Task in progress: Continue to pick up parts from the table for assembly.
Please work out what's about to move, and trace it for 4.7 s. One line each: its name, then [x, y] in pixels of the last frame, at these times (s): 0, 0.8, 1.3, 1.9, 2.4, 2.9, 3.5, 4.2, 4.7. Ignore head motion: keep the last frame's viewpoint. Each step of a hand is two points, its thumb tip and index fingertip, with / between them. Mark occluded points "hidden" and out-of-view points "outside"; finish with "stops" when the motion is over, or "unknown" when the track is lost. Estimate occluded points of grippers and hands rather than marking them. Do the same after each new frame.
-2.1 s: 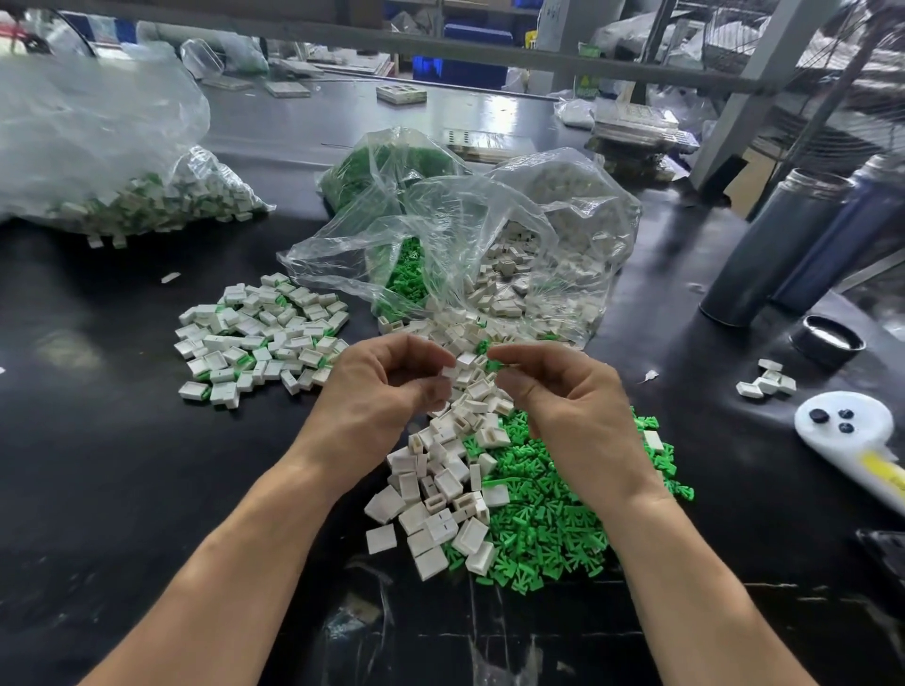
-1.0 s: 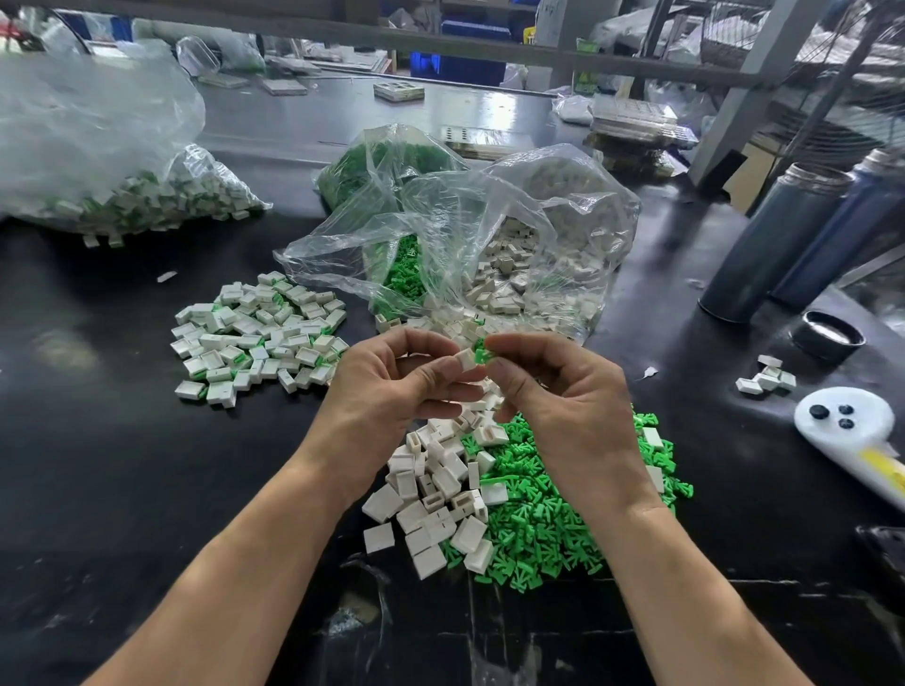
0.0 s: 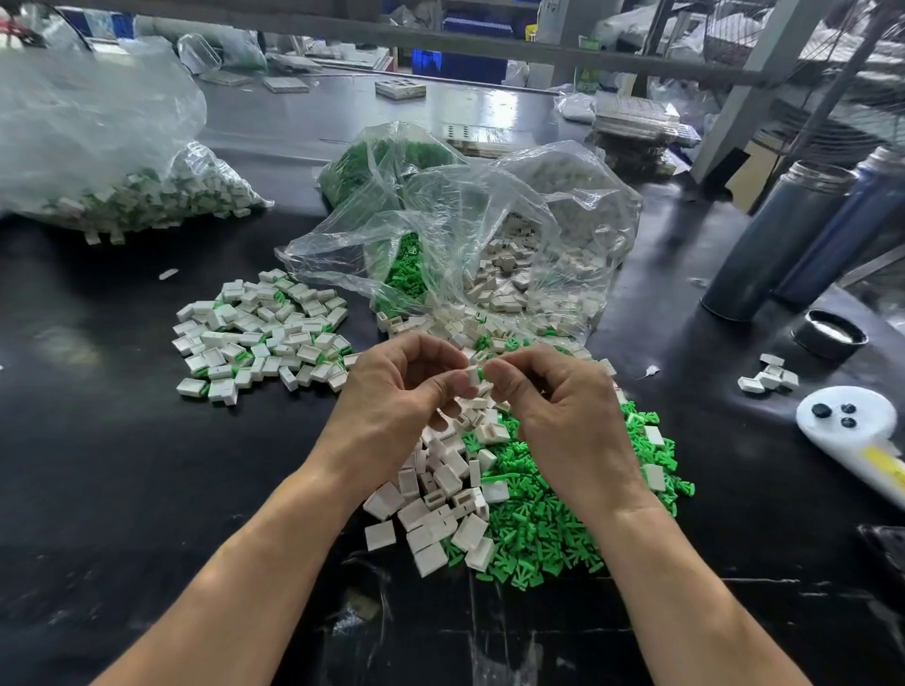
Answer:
white plastic housing: [472, 373] [474, 385] [474, 381] [488, 373] [511, 378] [507, 373] [506, 370] [506, 369] [474, 358]
green plastic clip: [481, 373] [481, 379] [490, 376] [503, 372] [521, 376] hidden hidden hidden [480, 357]
left hand: [467, 378]/[463, 367] [464, 388]/[470, 377] [460, 387]/[470, 376] [491, 379]/[490, 369] [511, 385]/[512, 379] [511, 383]/[508, 377] [512, 376]/[509, 372] [507, 377]/[506, 374] [478, 366]/[473, 359]
right hand: [487, 365]/[483, 373] [488, 381]/[481, 380] [481, 384]/[475, 379] [545, 316]/[490, 370] [523, 342]/[472, 368] [515, 338]/[470, 381] [519, 336]/[462, 364] [521, 329]/[461, 365] [486, 360]/[483, 357]

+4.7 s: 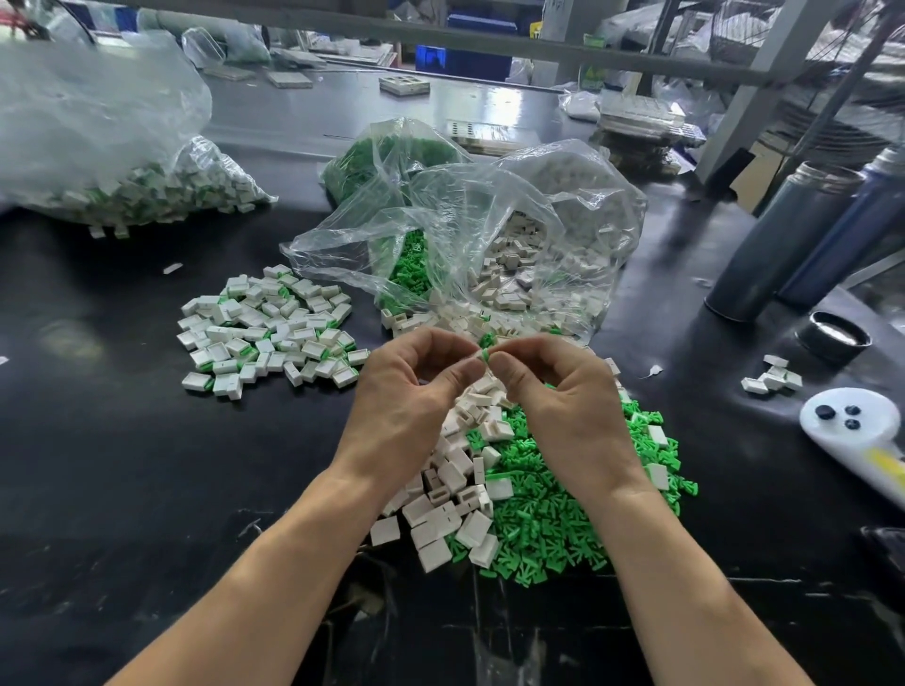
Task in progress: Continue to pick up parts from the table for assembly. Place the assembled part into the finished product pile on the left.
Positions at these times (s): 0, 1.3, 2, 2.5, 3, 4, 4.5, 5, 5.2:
left hand: [483, 363]/[478, 356] [363, 348]/[348, 334] [450, 388]/[445, 400] [454, 389]/[455, 399] [462, 381]/[463, 371] [476, 348]/[478, 324] [469, 336]/[471, 360] [483, 364]/[486, 355] [481, 365]/[485, 354]
right hand: [491, 358]/[488, 355] [516, 350]/[515, 367] [541, 394]/[549, 396] [540, 396]/[541, 397] [548, 358]/[547, 362] [506, 356]/[506, 341] [488, 362]/[497, 346] [491, 364]/[495, 353] [498, 362]/[500, 349]

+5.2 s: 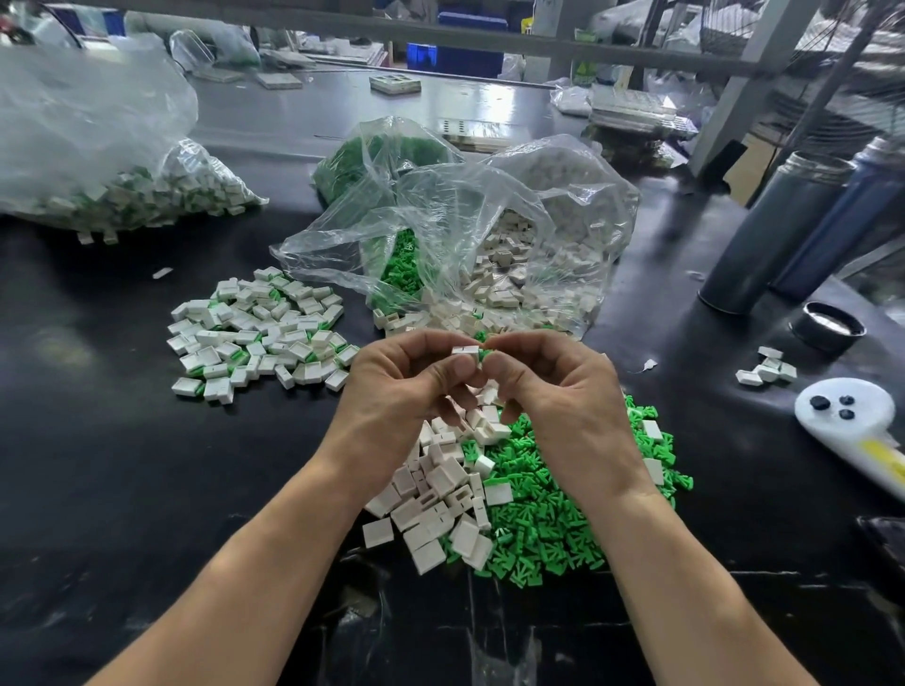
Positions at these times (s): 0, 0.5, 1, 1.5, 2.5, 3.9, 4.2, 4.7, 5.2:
white plastic housing: [465, 352] [463, 357] [466, 366] [469, 366] [507, 373] [498, 365] [467, 349] [467, 365] hidden
green plastic clip: [482, 354] [477, 359] [476, 369] [491, 370] [524, 373] [511, 365] [477, 346] hidden hidden
left hand: [471, 363]/[476, 352] [471, 366]/[468, 356] [454, 376]/[470, 361] [466, 376]/[470, 362] [511, 385]/[508, 375] [505, 378]/[503, 371] [476, 360]/[473, 356] [484, 370]/[478, 354] [353, 353]/[344, 347]
right hand: [488, 360]/[490, 347] [480, 366]/[481, 360] [481, 376]/[481, 373] [487, 374]/[480, 369] [521, 326]/[469, 356] [532, 317]/[475, 370] [484, 346]/[481, 348] [482, 355]/[481, 361] [530, 343]/[529, 345]

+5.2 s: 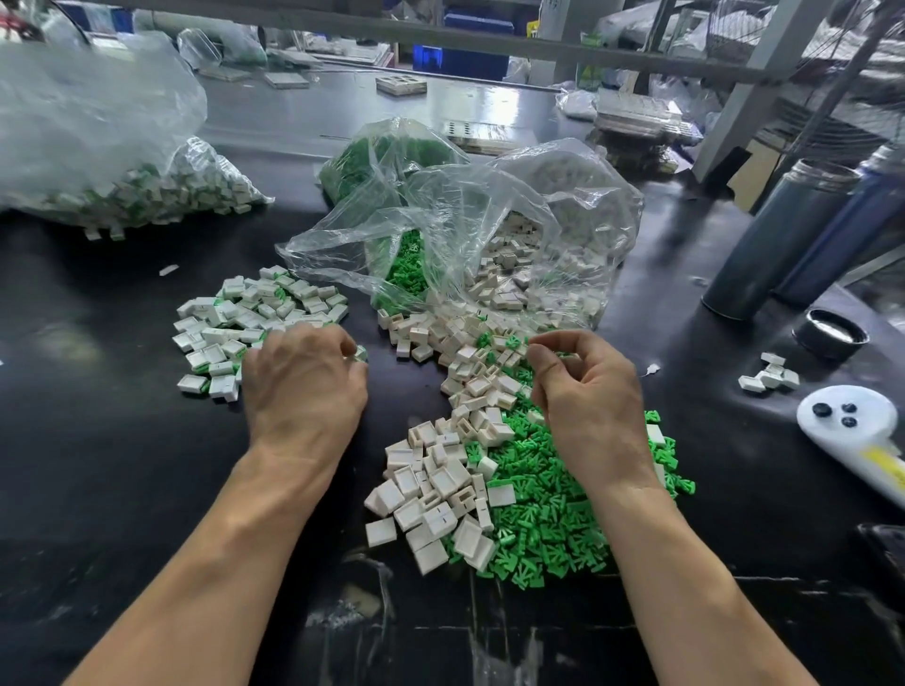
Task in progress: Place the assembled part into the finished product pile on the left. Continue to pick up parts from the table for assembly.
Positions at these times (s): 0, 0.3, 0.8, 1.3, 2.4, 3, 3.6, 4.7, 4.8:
green plastic clip: hidden hidden hidden hidden hidden hidden [523, 356] [492, 358] [491, 358]
left hand: [358, 353]/[349, 347] [353, 359]/[337, 344] [448, 386]/[449, 387] [491, 404]/[481, 402] [470, 365]/[472, 340] [476, 371]/[471, 347] [478, 363]/[466, 350] [468, 364]/[481, 345] [471, 366]/[480, 343]
right hand: [535, 346]/[533, 348] [550, 339]/[555, 356] [541, 381]/[547, 388] [546, 393]/[545, 386] [535, 406]/[540, 395] [514, 387]/[523, 390] [514, 359]/[513, 336] [506, 357]/[492, 344] [503, 358]/[490, 340]

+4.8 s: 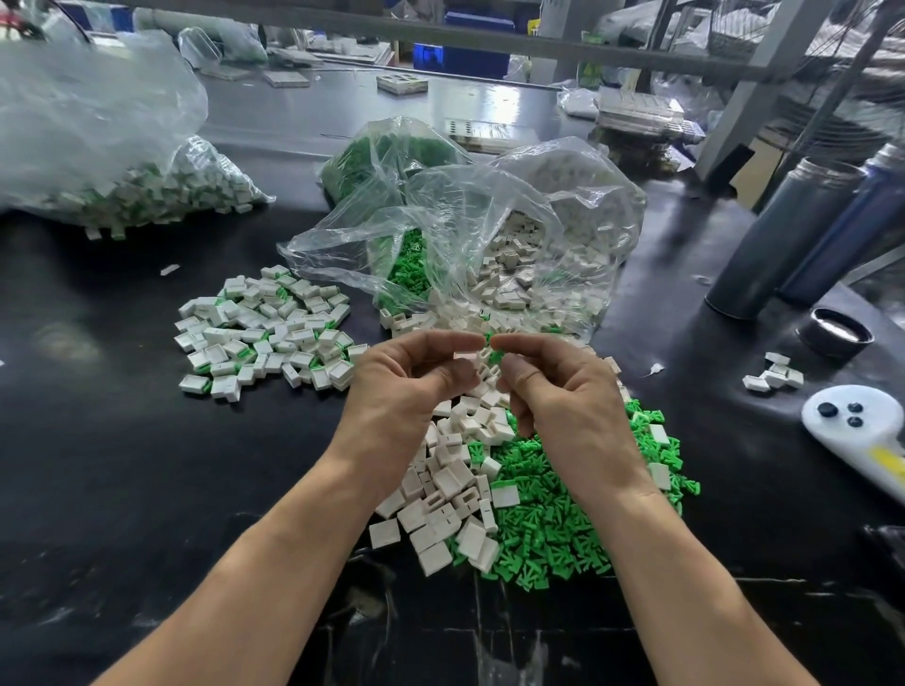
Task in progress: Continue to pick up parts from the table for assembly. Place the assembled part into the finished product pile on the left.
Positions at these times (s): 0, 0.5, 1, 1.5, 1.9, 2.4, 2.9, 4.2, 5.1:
white plastic housing: [467, 356] [473, 361] [477, 359] [474, 363] [474, 370] [471, 362] [483, 359] [511, 374] [472, 362]
left hand: [475, 366]/[484, 342] [482, 374]/[480, 335] [486, 372]/[477, 354] [483, 373]/[478, 360] [475, 385]/[475, 370] [478, 373]/[476, 359] [491, 368]/[485, 352] [518, 384]/[514, 375] [486, 377]/[476, 358]
right hand: [507, 358]/[493, 340] [498, 363]/[490, 357] [498, 358]/[494, 353] [494, 372]/[489, 366] [494, 372]/[487, 368] [494, 369]/[487, 366] [538, 317]/[484, 367] [526, 332]/[473, 367] [504, 348]/[498, 365]

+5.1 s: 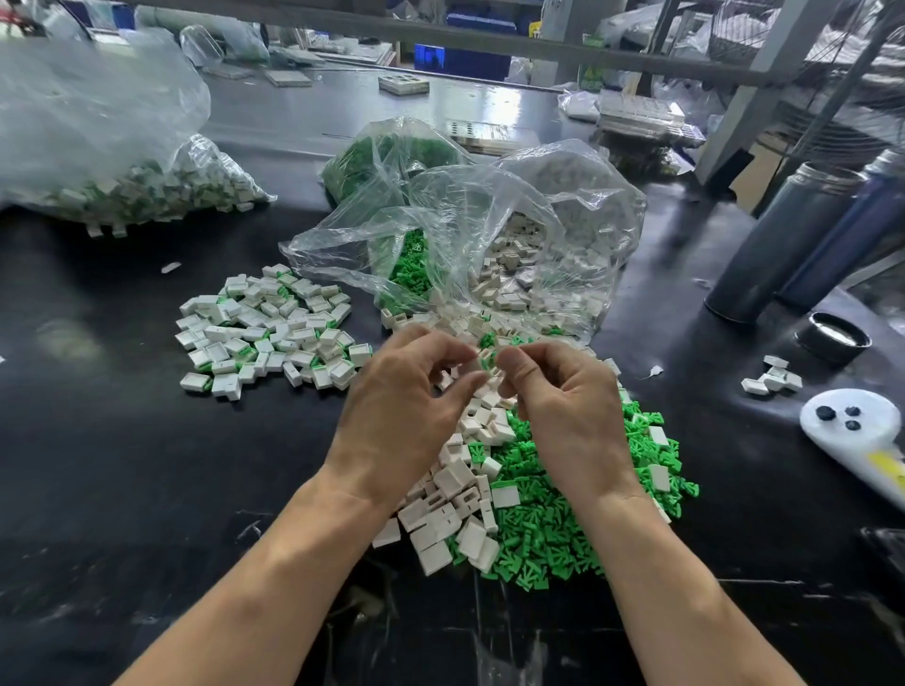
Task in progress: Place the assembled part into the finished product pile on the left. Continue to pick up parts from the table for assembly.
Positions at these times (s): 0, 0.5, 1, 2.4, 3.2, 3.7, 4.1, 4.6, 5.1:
white plastic housing: hidden hidden hidden [472, 363] [465, 342] [480, 354] [484, 354] [481, 357] [476, 366]
green plastic clip: hidden hidden hidden [518, 353] [517, 340] [497, 347] [497, 351] [493, 353] [490, 370]
left hand: [488, 378]/[478, 359] [349, 350]/[338, 346] [415, 371]/[417, 367] [475, 375]/[474, 352] [456, 337]/[464, 329] [469, 347]/[478, 351] [486, 356]/[488, 359] [483, 361]/[484, 360] [479, 375]/[479, 366]
right hand: [505, 348]/[500, 366] [534, 354]/[531, 375] [539, 383]/[543, 390] [522, 360]/[518, 343] [524, 350]/[518, 327] [508, 360]/[505, 339] [499, 362]/[497, 346] [501, 361]/[496, 360] [495, 376]/[490, 374]

